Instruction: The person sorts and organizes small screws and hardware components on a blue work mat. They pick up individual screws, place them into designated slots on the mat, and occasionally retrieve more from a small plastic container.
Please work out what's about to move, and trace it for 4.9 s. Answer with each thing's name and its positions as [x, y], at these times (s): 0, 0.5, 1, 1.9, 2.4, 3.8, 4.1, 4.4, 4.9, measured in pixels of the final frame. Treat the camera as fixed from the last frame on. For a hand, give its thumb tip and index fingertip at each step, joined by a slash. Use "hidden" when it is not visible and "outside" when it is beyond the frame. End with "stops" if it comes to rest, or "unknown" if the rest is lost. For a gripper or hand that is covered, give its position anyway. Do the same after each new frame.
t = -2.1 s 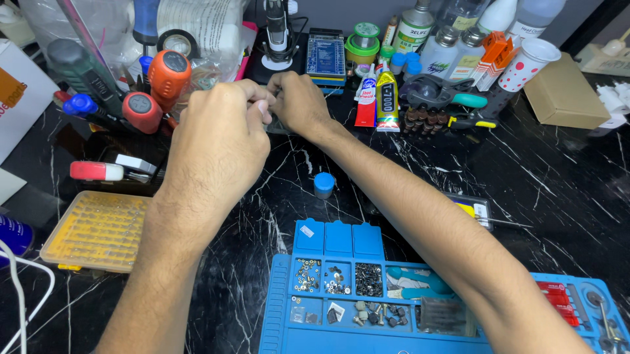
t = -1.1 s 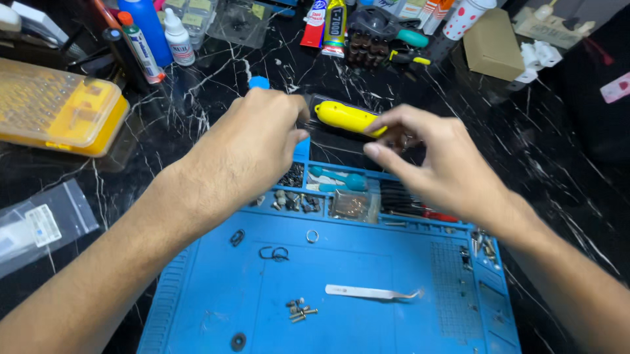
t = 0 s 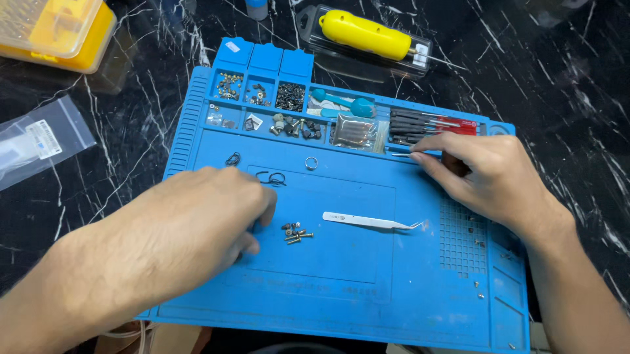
small silver screw: [476, 284] [476, 284] [476, 284] hidden hidden [449, 301] [427, 289] [377, 248] [369, 247]
left hand: [236, 249]/[222, 248] [303, 254]/[303, 207] [307, 254]/[306, 229] [478, 293]/[468, 291] [486, 275]/[479, 272] [450, 291]/[453, 307] [433, 279]/[434, 291] [387, 247]/[384, 256] [379, 249]/[379, 254]
right hand: [416, 162]/[418, 153] [398, 177]/[396, 166] [415, 150]/[419, 144] [495, 163]/[501, 163] [482, 170]/[489, 172] [468, 183]/[475, 182] [475, 188]/[478, 183] [477, 287]/[463, 265] [484, 311]/[471, 286]

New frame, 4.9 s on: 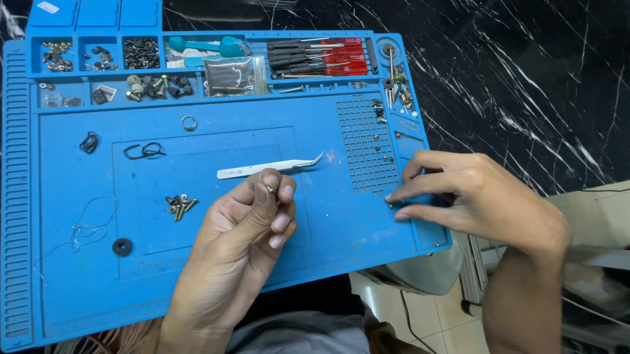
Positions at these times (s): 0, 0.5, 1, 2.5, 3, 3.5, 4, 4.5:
small silver screw: [271, 190] [262, 194] [181, 194] [196, 185] stops
short wide-head screw: [375, 137] [375, 137] [375, 137] [375, 137] [375, 137] [375, 137] [295, 209] [274, 201]
left hand: [270, 185]/[275, 192] [257, 191]/[268, 194] [166, 195]/[176, 191] [216, 182]/[199, 175] [197, 178]/[197, 174] [282, 221]/[274, 208] [235, 201]/[244, 186] [253, 224]/[244, 205]
right hand: [402, 219]/[388, 200] [388, 204]/[386, 196] [292, 209]/[295, 206] [383, 135]/[377, 129] [374, 138]/[371, 134] [290, 210]/[290, 206] [297, 220]/[290, 208] [259, 204]/[263, 205]

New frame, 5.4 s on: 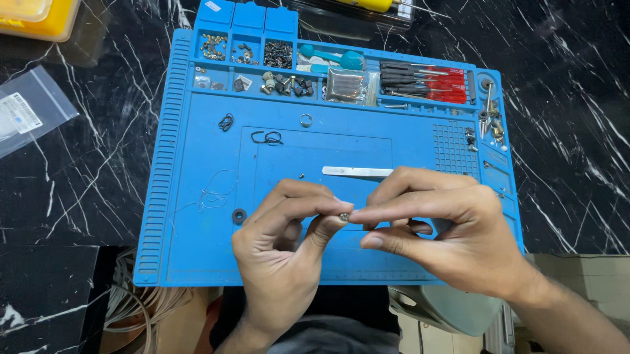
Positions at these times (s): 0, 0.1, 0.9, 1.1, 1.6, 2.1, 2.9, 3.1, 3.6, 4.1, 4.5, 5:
short wide-head screw: [344, 216] [343, 216] [311, 179] [308, 177] [319, 182] [319, 182] [319, 182] [319, 182] hidden hidden hidden hidden
small silver screw: [466, 173] [466, 173] [466, 173] [466, 173] [466, 173] [466, 173] [466, 173] [466, 173] [468, 175] [454, 181] hidden hidden
small round-head screw: [480, 184] [480, 184] [480, 184] [480, 184] [474, 186] [469, 187] [441, 218] [439, 216] hidden hidden hidden hidden
left hand: [344, 214]/[344, 206] [343, 215]/[343, 207] [302, 180]/[303, 172] [300, 184]/[304, 184] [348, 187]/[348, 166] [448, 223]/[448, 195] [433, 218]/[441, 221] [430, 216]/[440, 221] [323, 188]/[325, 185] [310, 183]/[313, 164] [317, 182]/[332, 168] [343, 164]/[348, 148]
right hand: [361, 244]/[352, 216] [360, 245]/[352, 217] [343, 224]/[330, 199] [345, 223]/[336, 190] [474, 193]/[468, 175] [470, 189]/[469, 183] [459, 220]/[478, 206] [455, 219]/[470, 206] [469, 182]/[469, 167] [456, 182]/[458, 180] [317, 203]/[324, 197] [470, 186]/[472, 178]

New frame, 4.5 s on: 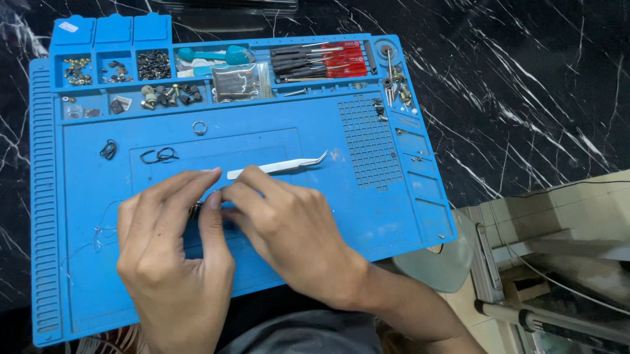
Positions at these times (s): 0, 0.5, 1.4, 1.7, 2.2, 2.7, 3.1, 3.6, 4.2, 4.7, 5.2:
small black screw: hidden hidden hidden hidden hidden hidden hidden hidden [378, 105] [380, 104] [395, 85]
left hand: [210, 190]/[219, 172] [233, 165]/[233, 147] [202, 186]/[204, 169] [248, 171]/[252, 156] [265, 164]/[269, 153] [279, 180]/[280, 148] [282, 182]/[279, 150] [281, 182]/[278, 151] [282, 180]/[281, 151] [308, 174]/[310, 140] [372, 134]/[355, 121]
right hand: [226, 209]/[230, 202] [388, 154]/[389, 145] [339, 165]/[335, 148] [383, 129]/[377, 93] [381, 130]/[373, 104] [376, 123]/[375, 104] [376, 121]/[378, 110] [377, 108]/[377, 99] [378, 115]/[379, 105] [383, 111]/[381, 101] [395, 92]/[393, 87]

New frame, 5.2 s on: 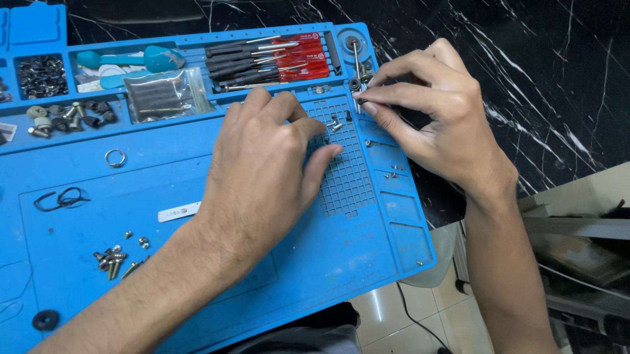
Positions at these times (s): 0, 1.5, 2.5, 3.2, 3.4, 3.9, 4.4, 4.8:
small black screw: [327, 141] [394, 136] [396, 151] [271, 105] [153, 51] [148, 97] [235, 144] [195, 163]
small black screw: [358, 99] [413, 137] [406, 156] [253, 163] [211, 165] [185, 158] [323, 131] [346, 118]
left hand: [338, 150]/[318, 134] [396, 147]/[404, 126] [396, 157]/[398, 135] [268, 113]/[273, 88] [166, 57]/[148, 35] [156, 106]/[153, 78] [235, 151]/[236, 139] [177, 177]/[179, 157]
right hand: [362, 102]/[359, 97] [409, 138]/[406, 135] [397, 161]/[408, 152] [363, 168]/[365, 157] [346, 170]/[347, 157] [203, 165]/[190, 156] [326, 137]/[327, 129] [345, 117]/[349, 107]

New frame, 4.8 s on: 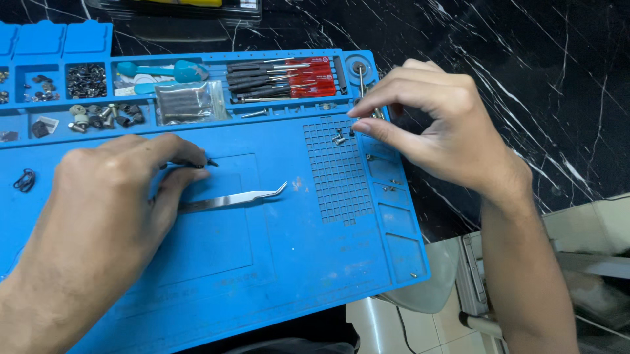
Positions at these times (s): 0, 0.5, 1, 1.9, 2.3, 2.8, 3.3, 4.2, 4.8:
left hand: [195, 175]/[198, 157] [182, 164]/[207, 157] [176, 159]/[187, 163] [379, 165]/[387, 170] [382, 170]/[396, 171] [362, 129]/[362, 121] [357, 116]/[367, 82] [328, 97]/[368, 83] [345, 164]/[336, 142]
right hand: [351, 128]/[356, 119] [403, 122]/[404, 120] [404, 125]/[405, 125] [404, 130]/[405, 130] [403, 133]/[404, 133] [393, 177]/[388, 172] [397, 179]/[392, 184] [388, 110]/[390, 115] [377, 122]/[373, 117]

